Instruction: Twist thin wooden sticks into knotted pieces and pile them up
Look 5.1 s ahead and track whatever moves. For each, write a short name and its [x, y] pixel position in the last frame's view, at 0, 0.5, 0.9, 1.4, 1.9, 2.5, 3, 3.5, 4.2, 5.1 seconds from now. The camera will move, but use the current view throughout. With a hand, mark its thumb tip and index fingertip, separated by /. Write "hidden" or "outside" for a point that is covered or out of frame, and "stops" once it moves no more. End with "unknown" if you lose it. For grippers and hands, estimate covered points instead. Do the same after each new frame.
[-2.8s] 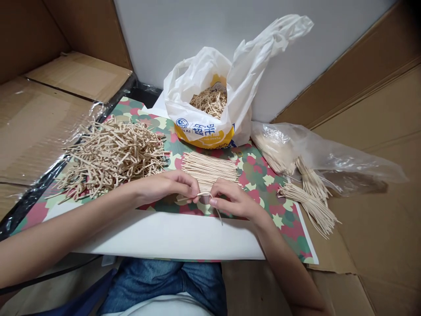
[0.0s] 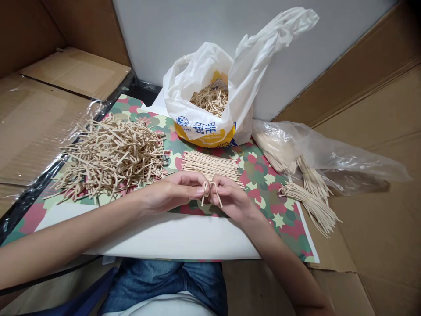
thin pale wooden stick: [210, 186] [208, 189] [210, 190] [206, 193] [203, 194] [203, 191] [205, 197] [210, 192] [209, 196] [208, 187]
left hand: [209, 191]/[206, 192] [211, 193]/[210, 196] [213, 193]/[211, 195] [204, 191]/[204, 194] [199, 190]/[199, 192] [200, 194]/[200, 195] [208, 193]/[204, 202] [209, 190]/[208, 188] [205, 190]/[203, 194] [209, 189]/[205, 195]
right hand: [216, 189]/[217, 192] [211, 191]/[212, 193] [213, 189]/[216, 192] [210, 195]/[211, 201] [207, 195]/[209, 201] [206, 193]/[209, 196] [208, 194]/[213, 199] [211, 191]/[215, 196] [222, 177]/[215, 191] [212, 191]/[210, 187]

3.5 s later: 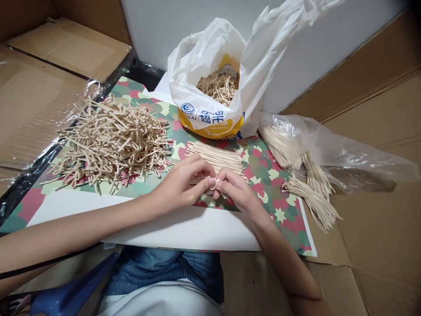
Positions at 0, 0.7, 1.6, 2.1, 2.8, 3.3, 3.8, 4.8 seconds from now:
left hand: [215, 181]/[213, 180] [210, 181]/[208, 185] [214, 180]/[209, 186] [214, 180]/[211, 177] [205, 181]/[206, 183] [206, 182]/[204, 185] [206, 182]/[206, 186] [209, 187]/[207, 191]
right hand: [216, 183]/[219, 189] [229, 169]/[219, 183] [216, 183]/[214, 179] [217, 182]/[218, 186] [212, 184]/[215, 189] [215, 190]/[218, 193] [218, 183]/[217, 177] [215, 187]/[218, 192]

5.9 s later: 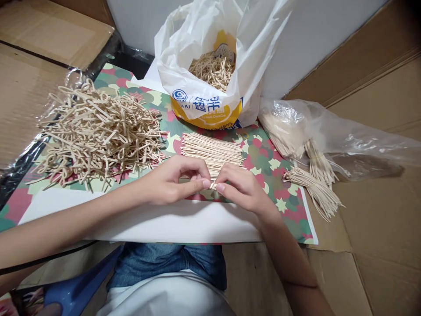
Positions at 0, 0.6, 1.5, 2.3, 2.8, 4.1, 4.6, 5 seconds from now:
thin pale wooden stick: [213, 185] [208, 184] [209, 179] [209, 181] [213, 181] [208, 186] outside hidden
left hand: [212, 185]/[207, 190] [205, 175]/[200, 182] [202, 173]/[202, 176] [207, 182]/[203, 185] [207, 179]/[202, 183] [202, 182]/[199, 185] outside/[4, 63] [73, 129]/[82, 127]
right hand: [218, 186]/[220, 194] [218, 184]/[223, 195] [217, 178]/[218, 186] [215, 181]/[217, 187] [236, 162]/[231, 163] unknown

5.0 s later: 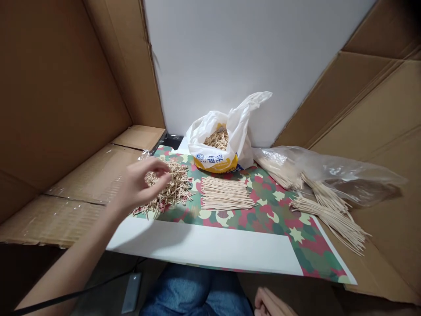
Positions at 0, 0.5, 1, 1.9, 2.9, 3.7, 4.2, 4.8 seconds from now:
thin pale wooden stick: hidden hidden [220, 199] [222, 198] [220, 192] [222, 199] [221, 191] [220, 185]
left hand: [168, 177]/[169, 176] [210, 192]/[209, 193] [216, 191]/[214, 194] [218, 194]/[217, 197] [219, 188]/[221, 188] [219, 188]/[221, 189] [215, 180]/[213, 182] [214, 182]/[213, 185]

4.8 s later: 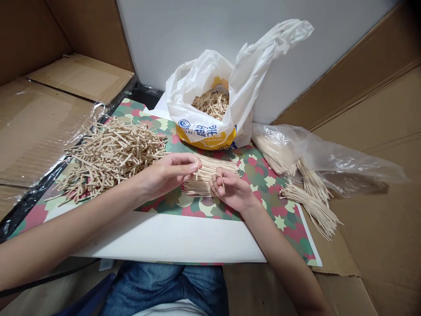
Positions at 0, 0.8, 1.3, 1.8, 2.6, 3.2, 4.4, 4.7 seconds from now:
thin pale wooden stick: [209, 172] [215, 180] [210, 184] [210, 187] [204, 191] [205, 191] [205, 183] [208, 184]
left hand: [202, 168]/[199, 172] [210, 196]/[208, 199] [210, 189]/[211, 191] [213, 190]/[211, 192] [201, 192]/[202, 192] [209, 190]/[207, 194] [204, 182]/[201, 185] [208, 184]/[205, 187]
right hand: [220, 181]/[220, 184] [220, 175]/[221, 180] [215, 180]/[216, 184] [212, 184]/[215, 187] [208, 192]/[211, 196] [211, 190]/[213, 196] [208, 187]/[208, 189] [211, 186]/[210, 190]

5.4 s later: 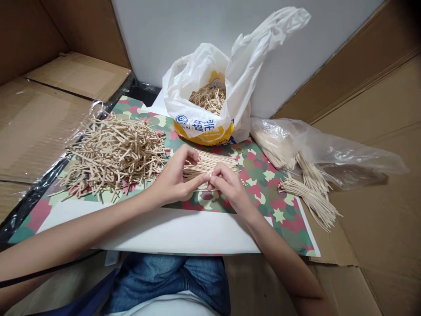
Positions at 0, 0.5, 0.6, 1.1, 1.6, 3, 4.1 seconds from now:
thin pale wooden stick: [209, 180] [207, 179] [205, 181] [203, 191] [204, 185] [212, 187] [209, 189]
left hand: [209, 176]/[201, 164] [203, 180]/[203, 176] [203, 179]/[202, 175] [199, 182]/[199, 188] [196, 177]/[197, 184] [204, 186]/[202, 191] [206, 185]/[205, 188]
right hand: [210, 178]/[213, 182] [211, 178]/[213, 184] [210, 179]/[211, 184] [210, 185]/[210, 185] [211, 184]/[215, 191] [215, 181]/[218, 190] [211, 185]/[213, 195]

